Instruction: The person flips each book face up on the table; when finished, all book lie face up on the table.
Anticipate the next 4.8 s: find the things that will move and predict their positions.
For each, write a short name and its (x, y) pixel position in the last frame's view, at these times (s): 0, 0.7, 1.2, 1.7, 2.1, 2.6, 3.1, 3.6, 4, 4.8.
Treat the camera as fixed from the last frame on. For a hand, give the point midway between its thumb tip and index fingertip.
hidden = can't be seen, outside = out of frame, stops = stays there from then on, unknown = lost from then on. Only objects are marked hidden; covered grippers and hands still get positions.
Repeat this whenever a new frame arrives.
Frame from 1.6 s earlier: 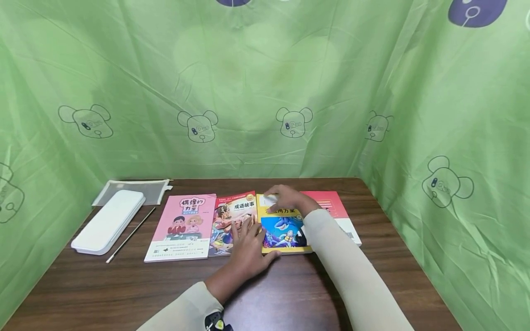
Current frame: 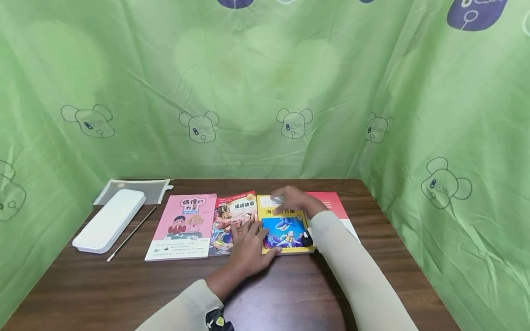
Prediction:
left hand: (273, 241) (290, 232) (302, 228) (319, 233) (326, 235) (330, 237) (330, 239) (331, 239) (331, 238) (334, 231)
right hand: (270, 206) (284, 185) (295, 176) (317, 184) (324, 191) (333, 198) (334, 200) (336, 198) (341, 194) (338, 183)

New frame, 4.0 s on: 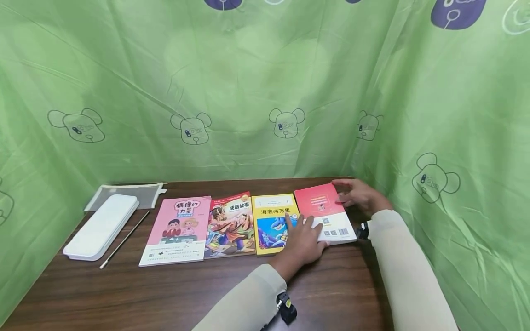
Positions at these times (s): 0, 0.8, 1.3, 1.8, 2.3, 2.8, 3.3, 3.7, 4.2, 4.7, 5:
red and white book: (325, 212) (327, 208) (324, 206) (322, 206) (328, 205) (325, 205) (325, 205) (325, 205) (334, 205) (326, 208) (322, 211)
left hand: (326, 236) (329, 229) (333, 224) (334, 219) (335, 219) (332, 218) (332, 218) (333, 218) (336, 216) (328, 219) (323, 222)
right hand: (335, 192) (331, 181) (332, 191) (329, 190) (331, 185) (324, 182) (326, 179) (322, 180) (326, 179) (312, 184) (307, 190)

